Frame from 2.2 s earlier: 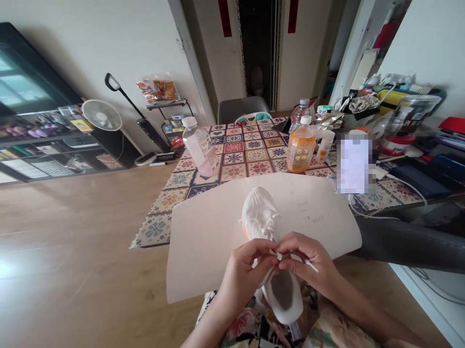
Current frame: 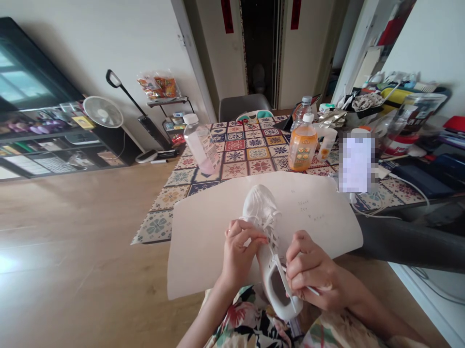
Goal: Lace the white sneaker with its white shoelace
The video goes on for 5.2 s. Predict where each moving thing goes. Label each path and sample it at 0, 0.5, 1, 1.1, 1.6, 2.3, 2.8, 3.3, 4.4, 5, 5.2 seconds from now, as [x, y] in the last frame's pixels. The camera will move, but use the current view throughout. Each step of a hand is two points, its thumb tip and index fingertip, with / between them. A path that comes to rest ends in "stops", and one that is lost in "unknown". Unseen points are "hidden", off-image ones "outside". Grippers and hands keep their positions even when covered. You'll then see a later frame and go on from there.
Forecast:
white shoelace: [277, 259] [279, 262] [280, 268] [276, 273] [276, 268] [277, 259] [283, 284] [280, 292] [275, 264] stops
left hand: [263, 234]/[267, 239] [274, 267]/[268, 255] [273, 268]/[274, 263] [277, 271]/[276, 268] [282, 289]/[270, 284] [226, 328]/[229, 343] [295, 294]/[289, 296] [286, 300]/[290, 309] [217, 252]/[216, 257] [250, 272]/[246, 280] [253, 286]/[255, 288]
right hand: [288, 286]/[297, 301] [285, 266]/[284, 268] outside/[315, 341] [312, 298]/[299, 292] [282, 276]/[282, 278] [362, 237]/[353, 252] [298, 292]/[288, 291] [295, 293]/[289, 299] [337, 258]/[334, 258] [299, 272]/[304, 273] [316, 282]/[311, 281]

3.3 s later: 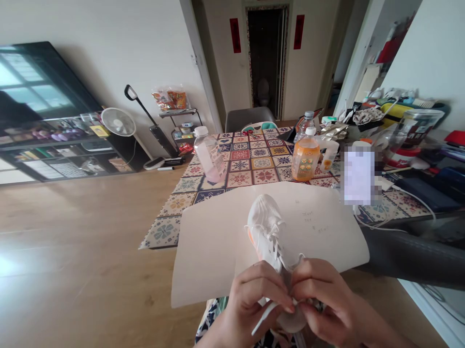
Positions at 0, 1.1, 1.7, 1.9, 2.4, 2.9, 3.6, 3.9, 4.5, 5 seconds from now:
white shoelace: [285, 300] [279, 272] [279, 270] [279, 268] [281, 265] [283, 271] [283, 266] [281, 267] [283, 273] [280, 265]
left hand: [291, 308]/[294, 317] [224, 258]/[222, 264] [254, 280]/[250, 289] [258, 293]/[260, 296] [279, 276]/[289, 284] [282, 273]/[281, 270] [282, 274]/[278, 280] [280, 270]/[281, 272] [282, 271]/[285, 270] [280, 261]/[278, 272]
right hand: [300, 301]/[293, 308] [341, 268]/[338, 269] [304, 282]/[309, 284] [320, 291]/[315, 291] [286, 268]/[275, 270] [285, 270]/[283, 275] [288, 263]/[285, 265] [284, 272]/[276, 268] [284, 276]/[285, 282] [290, 279]/[279, 280]

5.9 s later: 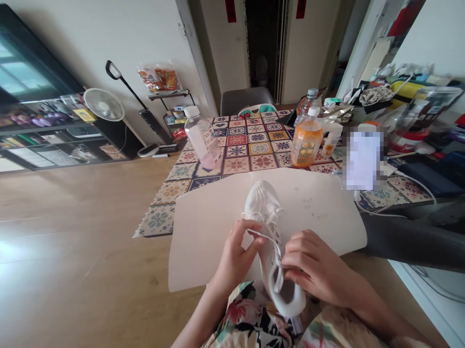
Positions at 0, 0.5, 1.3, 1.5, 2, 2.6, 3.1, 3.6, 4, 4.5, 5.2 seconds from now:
white shoelace: [278, 259] [284, 263] [281, 265] [281, 265] [278, 259] [284, 263] [289, 276] [283, 275] [284, 273] [279, 260] [278, 257]
left hand: [264, 237]/[264, 236] [275, 269]/[279, 260] [278, 268]/[278, 271] [282, 269]/[275, 273] [223, 306]/[224, 298] [277, 301]/[279, 278] [296, 291]/[289, 292] [281, 279]/[280, 284] [277, 275]/[274, 276] [225, 241]/[225, 248] [253, 270]/[249, 277]
right hand: [287, 270]/[284, 273] outside [288, 265]/[283, 267] [289, 265]/[290, 268] [343, 275]/[336, 273] [307, 270]/[302, 272] [295, 271]/[295, 281] [293, 278]/[285, 283] [302, 281]/[292, 287] [346, 239]/[342, 250] [306, 272]/[310, 272]

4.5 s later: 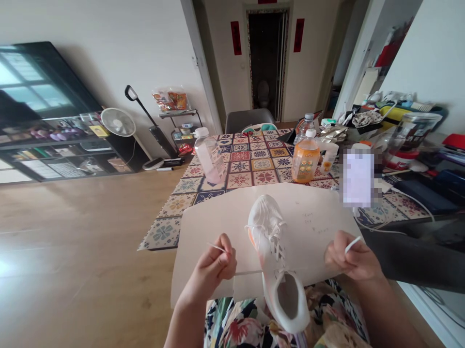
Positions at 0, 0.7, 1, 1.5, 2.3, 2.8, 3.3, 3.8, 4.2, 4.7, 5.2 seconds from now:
white shoelace: [282, 273] [281, 271] [283, 270] [283, 270] [284, 259] [282, 260] [278, 260] [277, 274] [278, 271] [281, 273] [280, 275]
left hand: [231, 253]/[229, 261] [257, 285]/[252, 292] [273, 280]/[273, 283] [286, 279]/[283, 268] [286, 268]/[276, 274] [279, 265]/[277, 267] [279, 263]/[276, 266] [266, 251]/[260, 248] [273, 273]/[274, 266] [270, 278]/[274, 279] [273, 276]/[272, 280]
right hand: [345, 252]/[343, 264] [309, 286]/[313, 287] [303, 275]/[298, 277] [286, 275]/[287, 278] [286, 263]/[288, 260] [286, 265]/[280, 270] [280, 269]/[280, 271] [290, 310]/[298, 304] [282, 283]/[285, 287] [294, 274]/[287, 272] [285, 270]/[278, 271]

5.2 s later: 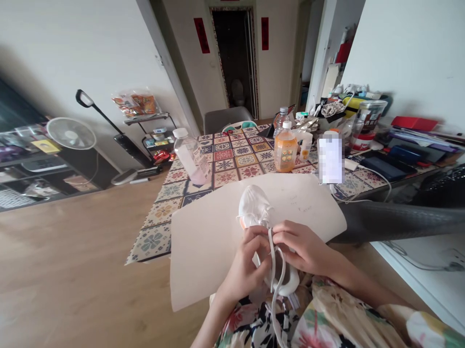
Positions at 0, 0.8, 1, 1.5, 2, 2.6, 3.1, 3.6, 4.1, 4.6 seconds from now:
white shoelace: [275, 253] [273, 247] [270, 248] [284, 263] [276, 265] [271, 249] [272, 244] [273, 248] [273, 245] [271, 243]
left hand: [269, 256]/[268, 260] [212, 279]/[214, 293] [268, 290]/[265, 271] [287, 270]/[281, 279] [275, 265]/[274, 269] [254, 250]/[248, 259] [217, 232]/[211, 235] [256, 259]/[254, 269] [258, 275]/[250, 283] [264, 258]/[261, 263]
right hand: [278, 248]/[272, 250] [334, 208]/[324, 223] [296, 236]/[295, 241] [288, 257]/[286, 269] [287, 268]/[281, 274] [293, 251]/[301, 262] [317, 211]/[325, 220] [287, 245]/[292, 251] [299, 251]/[300, 250] [282, 240]/[281, 243]

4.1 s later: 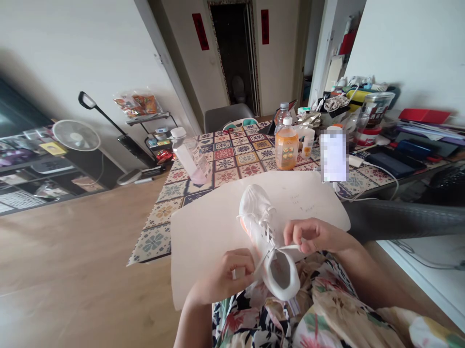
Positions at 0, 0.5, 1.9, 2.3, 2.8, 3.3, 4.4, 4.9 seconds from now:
white shoelace: [273, 247] [271, 245] [272, 243] [274, 244] [274, 249] [271, 248] [272, 251] [273, 257]
left hand: [258, 278]/[250, 286] [263, 262]/[261, 266] [271, 249]/[272, 246] [270, 250]/[273, 254] [273, 248]/[272, 252] [268, 242]/[265, 251] [261, 245]/[263, 247] [267, 254]/[271, 253]
right hand: [300, 253]/[302, 252] [282, 242]/[281, 245] [276, 243]/[275, 247] [277, 241]/[276, 242] [274, 250]/[273, 255] [277, 256]/[280, 261] [274, 256]/[276, 248] [281, 275]/[275, 283]

